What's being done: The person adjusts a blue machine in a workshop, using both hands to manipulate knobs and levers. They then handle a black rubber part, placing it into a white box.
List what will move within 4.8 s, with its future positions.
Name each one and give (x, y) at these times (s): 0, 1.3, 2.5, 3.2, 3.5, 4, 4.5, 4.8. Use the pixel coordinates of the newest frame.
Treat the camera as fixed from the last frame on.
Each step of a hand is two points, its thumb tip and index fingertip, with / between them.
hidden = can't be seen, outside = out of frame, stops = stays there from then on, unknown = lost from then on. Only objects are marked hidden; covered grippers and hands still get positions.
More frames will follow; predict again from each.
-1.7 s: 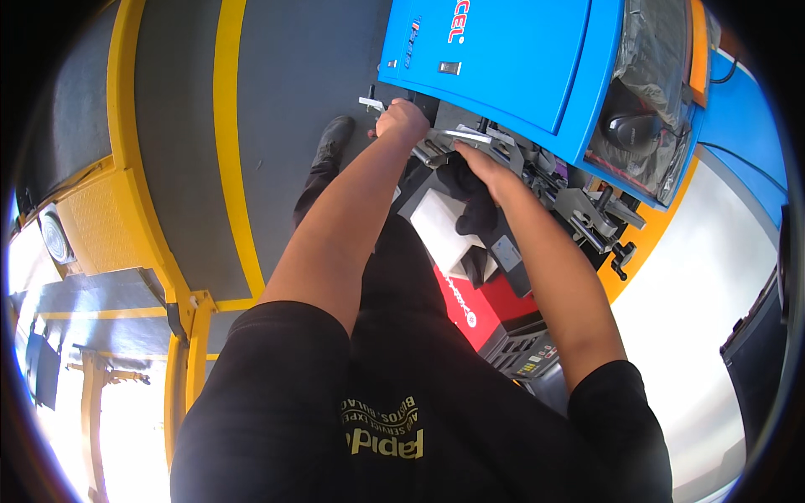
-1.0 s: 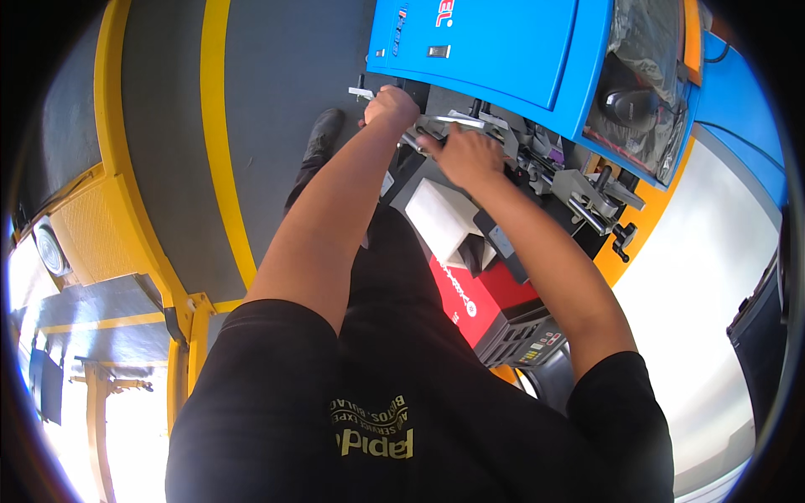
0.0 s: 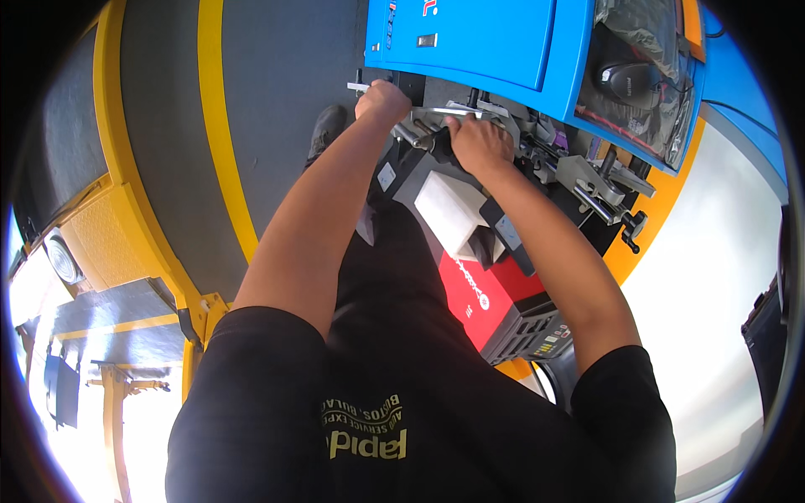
black rag: (445, 148) hidden hidden (469, 176) (463, 169) (455, 157) (457, 168) (451, 167)
right hand: (445, 123)/(467, 132) (422, 151)/(454, 138) (424, 145)/(454, 136) (443, 122)/(455, 146) (431, 134)/(466, 136) (451, 121)/(468, 130) (446, 123)/(463, 136) (437, 128)/(469, 137)

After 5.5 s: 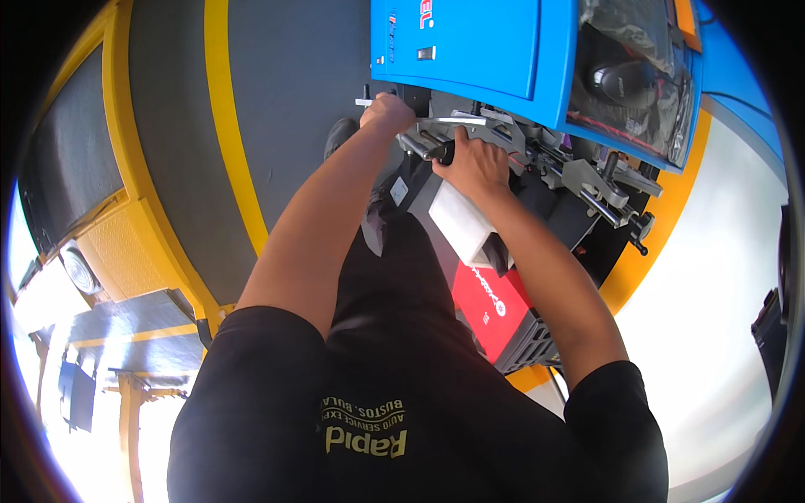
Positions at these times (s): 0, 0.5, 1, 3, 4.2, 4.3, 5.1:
black rag: hidden hidden (509, 287) (593, 167) (587, 165) (587, 164) (584, 156)
wheel clamp with small target plate: (425, 138) (415, 128) (410, 121) stops
left hand: (408, 118)/(380, 104) (402, 113)/(379, 121) (580, 271)/(594, 251) (632, 192)/(632, 170) (621, 216)/(630, 198) (614, 200)/(619, 181) (625, 206)/(632, 182)
right hand: (438, 161)/(462, 143) (430, 157)/(474, 135) (528, 245)/(516, 237) (617, 148)/(605, 130) (614, 141)/(601, 120) (613, 140)/(600, 118) (609, 130)/(596, 112)

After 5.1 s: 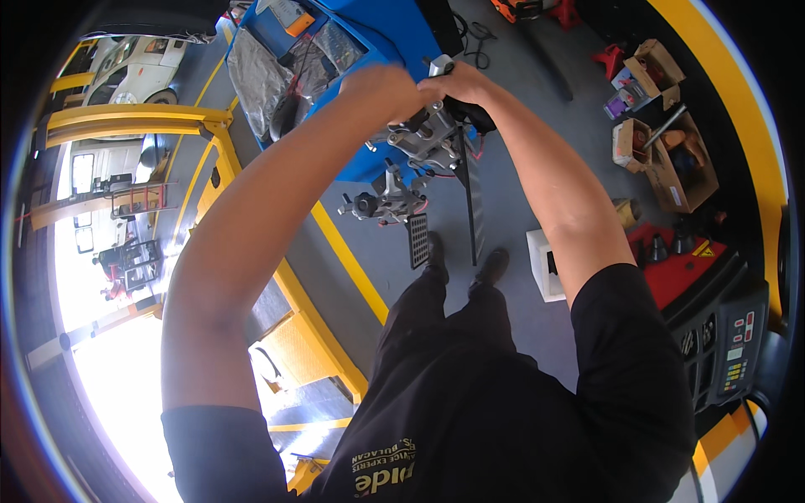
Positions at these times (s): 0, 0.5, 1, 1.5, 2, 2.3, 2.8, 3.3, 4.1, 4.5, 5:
left hand: (418, 119)/(412, 98) (394, 120)/(402, 104) (421, 116)/(410, 104) (419, 126)/(401, 106) (428, 138)/(413, 110) (424, 94)/(405, 79) (413, 100)/(413, 76) (435, 117)/(401, 105) (423, 120)/(436, 89) (419, 118)/(414, 90) (426, 100)/(408, 69)

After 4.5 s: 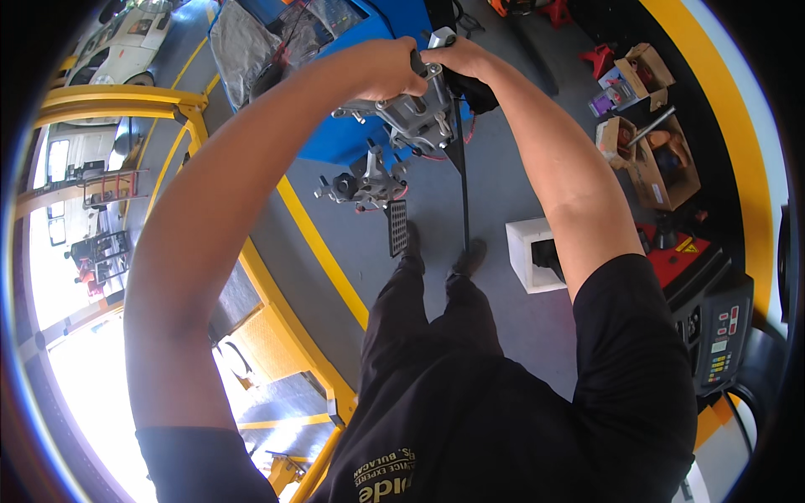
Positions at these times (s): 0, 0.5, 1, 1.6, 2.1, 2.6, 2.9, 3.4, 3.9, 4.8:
black rag: (474, 93) (473, 94) (477, 98) (573, 153) (577, 317) (599, 366) (543, 407) (508, 365) (474, 324) hidden
wheel clamp with large target plate: (416, 116) (428, 119) (430, 122) (418, 109) (402, 112) (432, 136) stops
small dark drawstring cover: hidden hidden hidden (552, 254) (557, 258) (584, 299) (513, 338) (446, 292) (427, 290) (439, 295)
left hand: (417, 88)/(412, 62) (427, 71)/(409, 38) (430, 69)/(431, 58) (435, 66)/(430, 46) (359, 40)/(366, 28) (481, 185)/(481, 155) (520, 292)/(519, 289) (442, 296)/(439, 290) (408, 310)/(408, 296) (417, 299)/(407, 288)
right hand: (416, 61)/(429, 55) (414, 60)/(428, 55) (421, 59)/(434, 56) (553, 105)/(554, 88) (571, 287)/(571, 284) (602, 348)/(603, 345) (538, 391)/(539, 384) (455, 309)/(470, 294) (468, 291)/(468, 283) (463, 314)/(465, 307)

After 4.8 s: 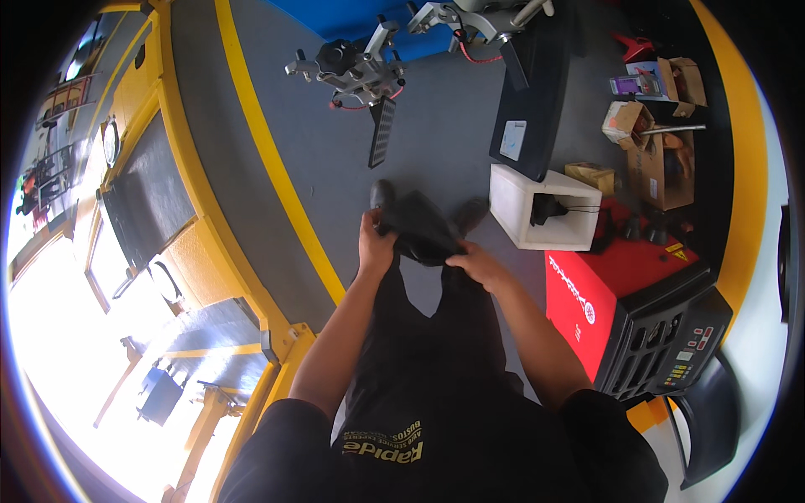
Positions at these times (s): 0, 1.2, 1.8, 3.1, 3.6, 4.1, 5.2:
black rag: hidden (377, 197) (398, 116) (366, 137) (350, 212) (335, 207) (412, 244)
small dark drawstring cover: (419, 228) (384, 182) (392, 162) (380, 164) (378, 134) (377, 135) (372, 137)
left hand: (391, 228)/(379, 211) (383, 151)/(386, 155) (376, 117)/(377, 110) (326, 175)/(339, 183) (316, 180)/(326, 171) (318, 173)/(317, 173) (425, 257)/(426, 249)
right hand: (449, 257)/(448, 247) (386, 161)/(391, 164) (397, 77)/(401, 82) (373, 95)/(368, 96) (326, 173)/(328, 176) (325, 168)/(321, 172) (488, 215)/(481, 216)

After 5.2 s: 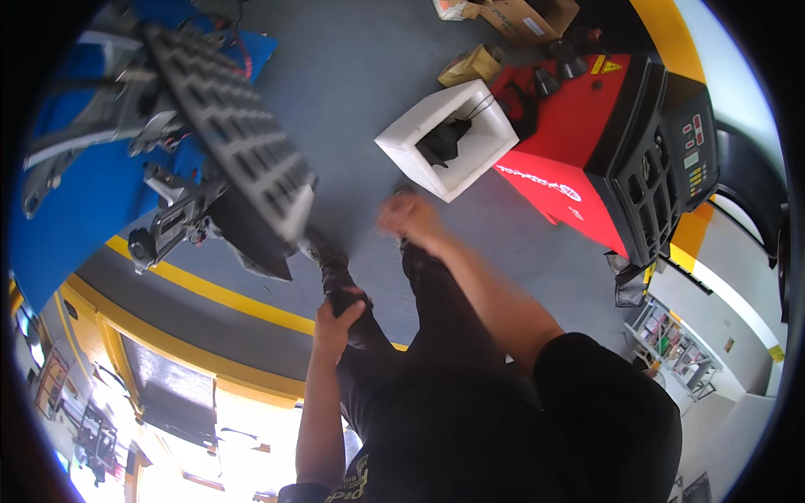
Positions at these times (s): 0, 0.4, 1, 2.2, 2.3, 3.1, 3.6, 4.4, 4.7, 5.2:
black rag: (342, 302) (409, 305) hidden hidden hidden hidden hidden (276, 327) (296, 346) (452, 294)
large dark drawstring cover: (443, 141) (451, 136) (513, 316) (398, 252) (386, 239) (291, 202) (263, 178) (234, 147) stops
white foam box: (445, 140) (445, 140) (445, 140) (445, 140) (445, 140) (445, 140) (445, 140) (446, 141) (438, 152) (415, 146)
left hand: (361, 304)/(359, 293) (426, 311)/(429, 306) (474, 299)/(469, 265) (344, 248)/(328, 241) (333, 238)/(316, 232) (299, 187)/(306, 177) (252, 140)/(277, 130) (266, 264)/(277, 263) (293, 307)/(293, 302) (465, 282)/(455, 263)
right hand: (386, 212)/(384, 215) (436, 139)/(431, 138) (520, 338)/(519, 342) (451, 248)/(455, 237) (432, 213)/(436, 210) (301, 227)/(339, 244) (183, 90)/(228, 99) (385, 115)/(394, 113) (424, 199)/(435, 178) (424, 207)/(436, 174)

